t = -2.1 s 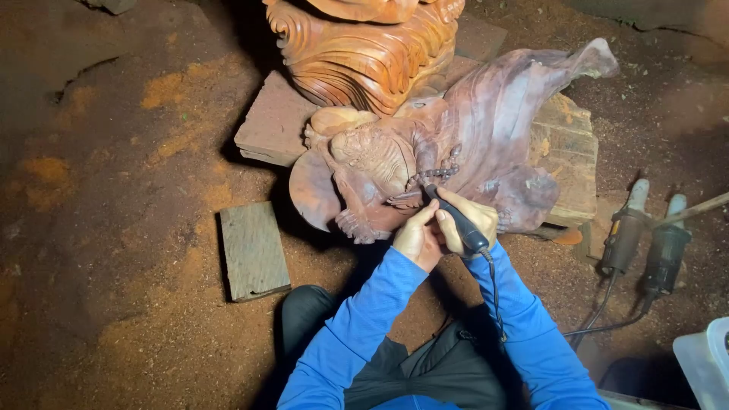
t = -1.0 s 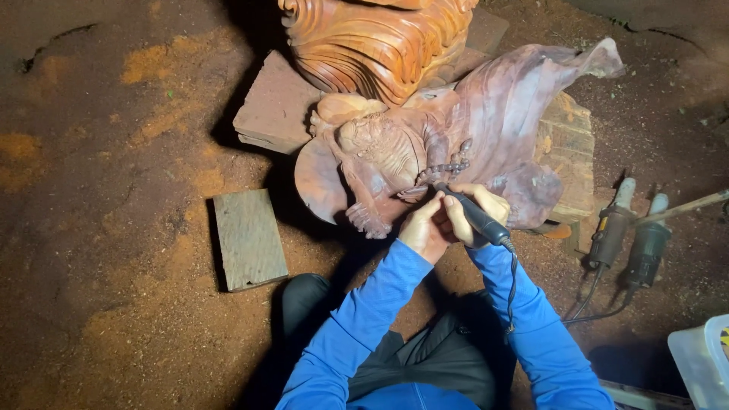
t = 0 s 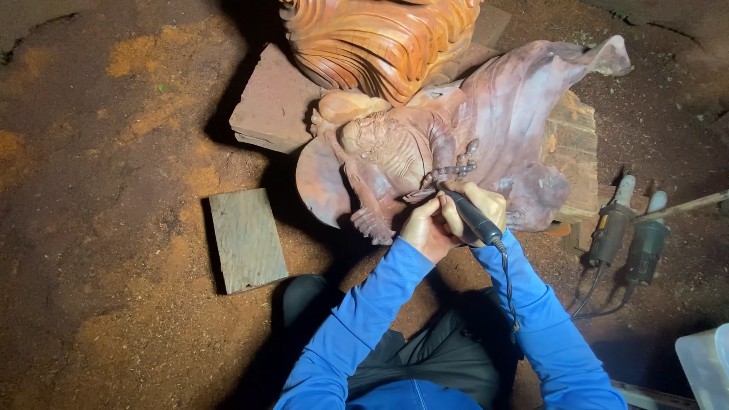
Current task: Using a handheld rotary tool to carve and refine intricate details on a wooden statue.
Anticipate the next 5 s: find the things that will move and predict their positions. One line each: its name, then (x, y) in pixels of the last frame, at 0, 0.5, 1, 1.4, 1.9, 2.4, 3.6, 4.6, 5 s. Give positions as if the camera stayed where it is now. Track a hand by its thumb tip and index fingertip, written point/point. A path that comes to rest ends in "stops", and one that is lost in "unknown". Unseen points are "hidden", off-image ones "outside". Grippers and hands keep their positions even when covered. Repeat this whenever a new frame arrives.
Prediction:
black handheld rotary tool: (474, 215) (474, 217) (475, 216) (478, 218) (478, 216) (480, 216) (489, 226) (483, 221) (484, 221)
left hand: (440, 190)/(443, 199) (441, 192)/(443, 199) (441, 191)/(444, 198) (443, 190)/(446, 199) (444, 187)/(446, 196) (444, 187)/(447, 195) (454, 190)/(457, 193) (453, 184)/(456, 188) (451, 184)/(452, 189)
right hand: (443, 196)/(443, 189) (444, 196)/(446, 188) (443, 196)/(445, 188) (446, 195)/(446, 187) (448, 194)/(449, 184) (447, 194)/(448, 184) (463, 204)/(463, 186) stops

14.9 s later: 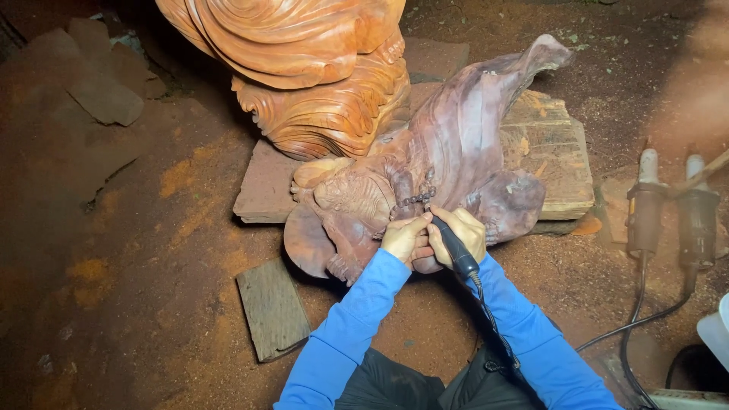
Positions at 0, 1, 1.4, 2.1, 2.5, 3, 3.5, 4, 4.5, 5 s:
black handheld rotary tool: (454, 246) (451, 243) (451, 243) (450, 242) (454, 245) (543, 256) (494, 220) (473, 231) (464, 235) (463, 238)
left hand: (428, 214)/(430, 220) (427, 214)/(429, 219) (426, 215)/(427, 219) (424, 214)/(427, 218) (425, 216)/(429, 219) (404, 360)/(394, 377) (474, 384)/(485, 363) (483, 272)/(460, 227) (471, 266)/(453, 225) (468, 267)/(451, 226)
right hand: (431, 225)/(430, 209) (429, 224)/(430, 210) (428, 224)/(429, 210) (427, 226)/(427, 210) (430, 227)/(430, 210) (513, 230)/(518, 211) (465, 195)/(471, 180) (441, 205)/(443, 197) (431, 217)/(433, 201) (431, 216)/(431, 203)

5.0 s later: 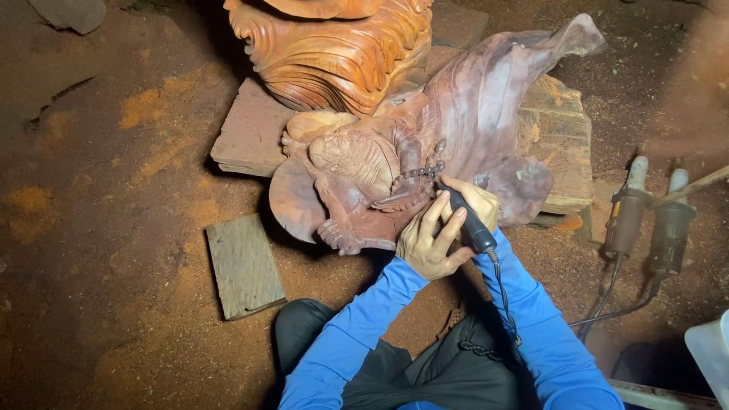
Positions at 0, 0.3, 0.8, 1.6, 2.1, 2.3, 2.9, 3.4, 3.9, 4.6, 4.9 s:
left hand: (476, 251)/(466, 207) (472, 247)/(464, 205) (461, 228)/(462, 203) (460, 229)/(465, 205) (460, 228)/(464, 203) (460, 227)/(464, 203) (460, 227)/(461, 201) (460, 229)/(461, 203) stops

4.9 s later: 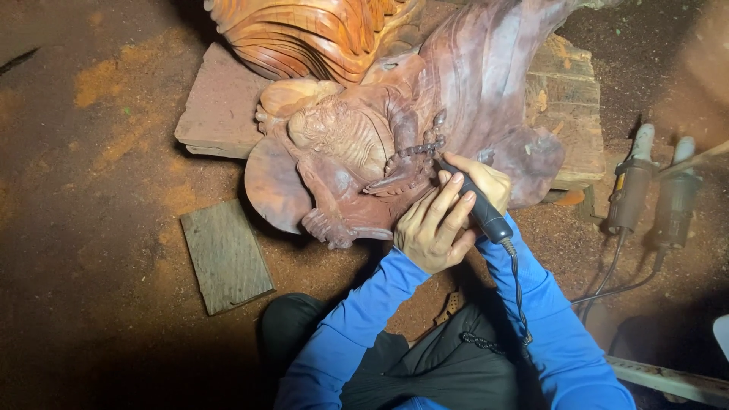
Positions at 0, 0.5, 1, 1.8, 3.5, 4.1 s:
black handheld rotary tool: (480, 204) (480, 203) (479, 202) (480, 206) (560, 216) (586, 175)
left hand: (475, 221)/(476, 189) (476, 221)/(479, 189) (476, 222)/(479, 188) (477, 224)/(478, 190) outside/(420, 401) (357, 240)/(292, 220)
right hand: (440, 175)/(444, 154) (441, 169)/(446, 152) (444, 167)/(448, 154) (443, 178)/(446, 155) (543, 180)/(558, 153) (574, 142)/(581, 122)

